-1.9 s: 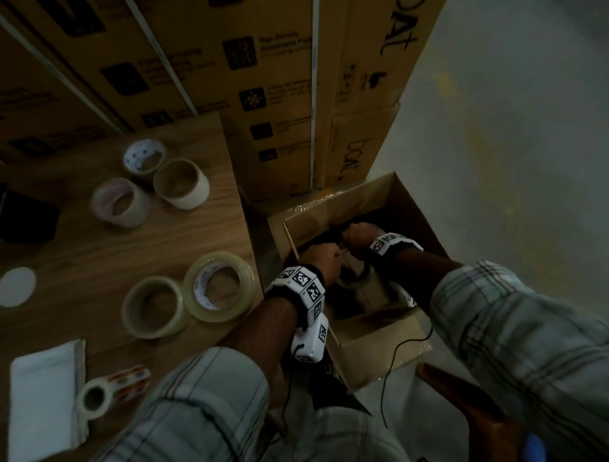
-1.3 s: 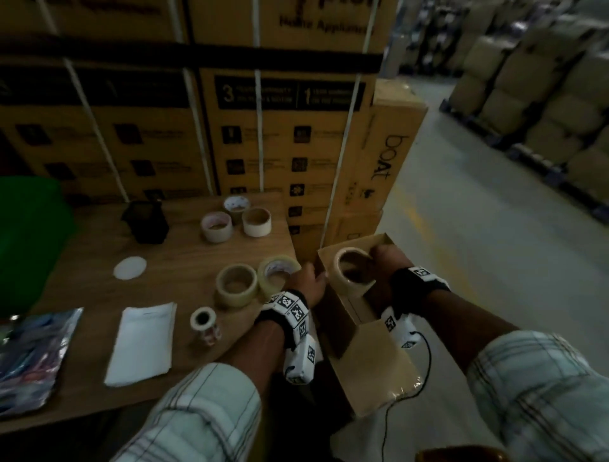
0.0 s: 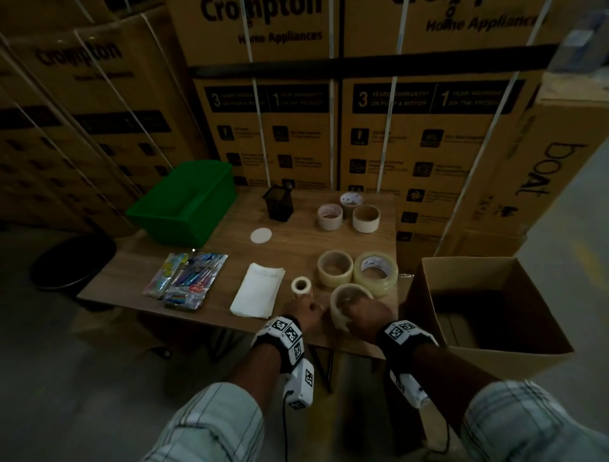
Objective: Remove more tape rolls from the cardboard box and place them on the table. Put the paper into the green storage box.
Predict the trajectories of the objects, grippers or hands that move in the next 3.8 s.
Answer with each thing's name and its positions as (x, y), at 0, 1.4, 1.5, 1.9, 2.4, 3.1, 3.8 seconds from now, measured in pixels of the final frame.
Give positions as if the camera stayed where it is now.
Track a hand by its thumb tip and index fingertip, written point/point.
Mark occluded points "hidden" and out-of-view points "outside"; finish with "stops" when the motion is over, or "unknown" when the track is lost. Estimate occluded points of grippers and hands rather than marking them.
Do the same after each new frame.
stack of white paper: (258, 291) (258, 291) (258, 291) (258, 291) (259, 291) (260, 280) (225, 211)
left hand: (321, 307)/(316, 309) (227, 276)/(229, 284) (217, 275)/(218, 284) (220, 277)/(224, 284) (245, 288)/(249, 293) (247, 278)/(248, 283) (209, 223)/(216, 224)
right hand: (349, 323)/(341, 304) (244, 285)/(255, 291) (234, 282)/(244, 286) (244, 282)/(254, 271) (263, 291)/(276, 274) (267, 280)/(275, 279) (236, 224)/(238, 223)

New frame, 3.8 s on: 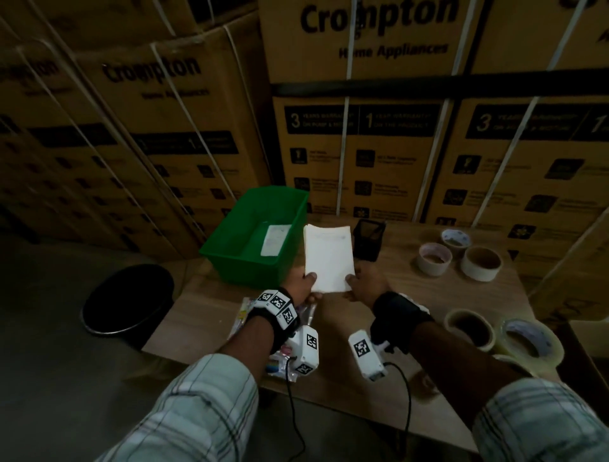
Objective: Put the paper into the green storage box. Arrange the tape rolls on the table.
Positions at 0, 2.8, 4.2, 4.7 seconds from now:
stack of white paper: (328, 258) (278, 236) stops
left hand: (312, 274)/(317, 275) (263, 218)/(266, 222) (288, 311)/(296, 316) (386, 342)/(396, 346)
right hand: (347, 277)/(345, 275) (272, 222)/(276, 224) (325, 337)/(324, 327) (418, 388)/(417, 366)

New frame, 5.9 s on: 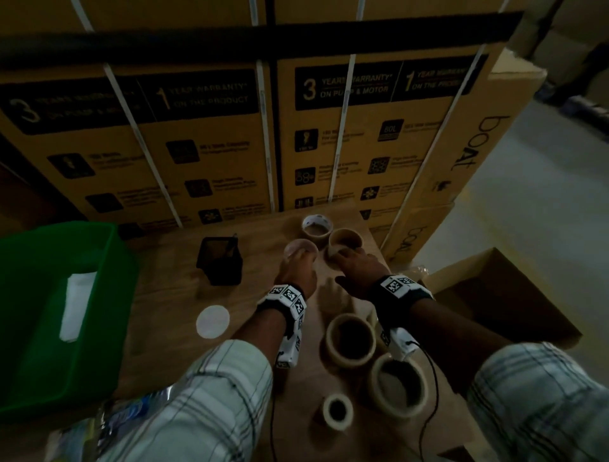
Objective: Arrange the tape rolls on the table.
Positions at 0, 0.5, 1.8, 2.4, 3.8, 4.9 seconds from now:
thin pinkish tape roll: (301, 251) hidden (272, 288) (240, 397) (247, 402) hidden
thin white tape roll with brown core: (344, 244) (341, 248) (312, 291) (279, 388) (285, 388) (285, 388)
thin tape roll with blue-printed core: (317, 228) (317, 228) (317, 228) (317, 228) (291, 258) hidden
left hand: (310, 270)/(316, 255) (315, 244)/(315, 234) (283, 306)/(280, 292) (248, 419)/(245, 400) (276, 272)/(275, 275) (258, 373)/(275, 359)
right hand: (335, 279)/(331, 253) (334, 251)/(333, 235) (315, 309)/(318, 299) (277, 406)/(275, 391) (297, 265)/(297, 269) (290, 348)/(278, 352)

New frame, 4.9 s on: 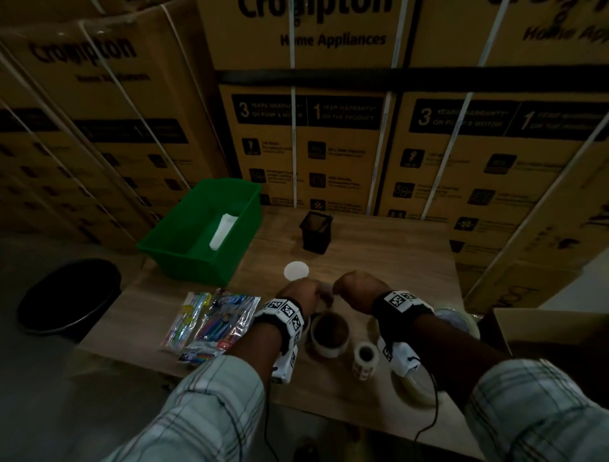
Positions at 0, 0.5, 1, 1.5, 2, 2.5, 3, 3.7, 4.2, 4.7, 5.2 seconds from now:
clear tape roll with brown core: (416, 385) (416, 385) (416, 385) (416, 385) (416, 385) (416, 385) (416, 385) (416, 385) (416, 385) (416, 385) (421, 370)
clear tape roll with brown core: (396, 321) (396, 321) (401, 324) (400, 324) (399, 322) (387, 261) (382, 235) stops
large clear tape roll with printed core: (457, 324) (451, 325) (447, 325) (446, 319) (440, 288) (434, 255) (429, 241) (423, 241) stops
left hand: (318, 296)/(333, 296) (374, 291)/(380, 294) (393, 328)/(400, 323) (394, 328)/(399, 319) (383, 329)/(383, 323) (389, 256)/(379, 258) (392, 242)/(388, 242) (386, 240)/(387, 241) (394, 261)/(395, 261) (409, 320)/(409, 321) (411, 347)/(412, 351)
right hand: (346, 292)/(336, 294) (402, 307)/(396, 300) (457, 350)/(448, 333) (455, 329)/(447, 315) (452, 291)/(448, 279) (443, 253)/(445, 248) (419, 251)/(421, 238) (423, 255)/(416, 237) (420, 281)/(415, 269) (428, 355)/(427, 341) (438, 426)/(431, 401)

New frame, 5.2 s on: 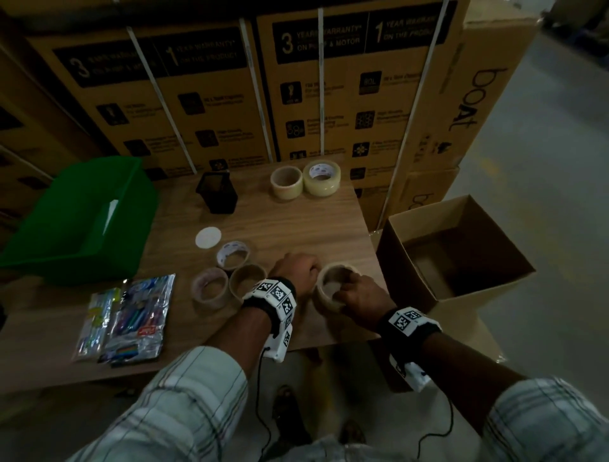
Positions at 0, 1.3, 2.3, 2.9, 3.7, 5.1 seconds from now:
clear tape roll with brown core: (336, 287) (301, 199) stops
narrow red and white sticker roll: (284, 295) (284, 295) (284, 295) (284, 297) (285, 242) (258, 189)
left hand: (316, 270)/(319, 273) (278, 202)/(279, 210) (260, 258)/(263, 264) (252, 280)/(259, 279) (244, 235)/(249, 240) (210, 217)/(215, 217)
right hand: (352, 325)/(344, 308) (302, 210)/(299, 207) (296, 275)/(287, 267) (278, 303)/(269, 273) (278, 246)/(272, 228) (235, 205)/(230, 198)

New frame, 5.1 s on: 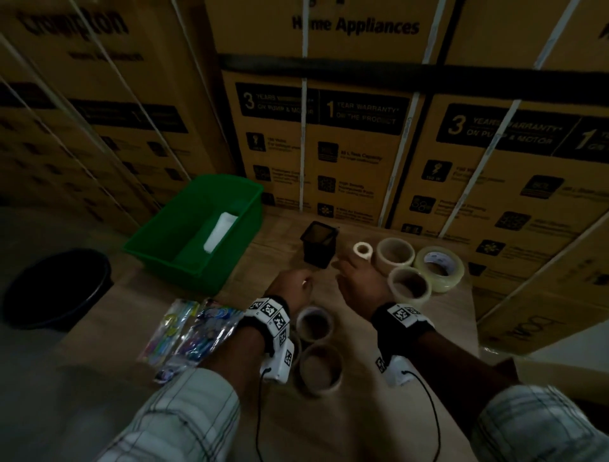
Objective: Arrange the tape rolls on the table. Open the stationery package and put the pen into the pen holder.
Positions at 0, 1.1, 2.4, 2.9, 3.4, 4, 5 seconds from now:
large shiny package of pens: (205, 337) (232, 336) (239, 303) (240, 302) (241, 295) (246, 298) (247, 301)
left hand: (310, 282)/(314, 281) (173, 371)/(183, 357) (182, 302)/(191, 301) (204, 283)/(201, 289) (202, 288)/(191, 295) (209, 290)/(196, 300) (219, 283)/(205, 296)
right hand: (340, 280)/(336, 267) (190, 391)/(198, 360) (220, 302)/(219, 294) (217, 279)/(229, 284) (216, 270)/(223, 287) (215, 279)/(223, 288) (224, 296)/(226, 282)

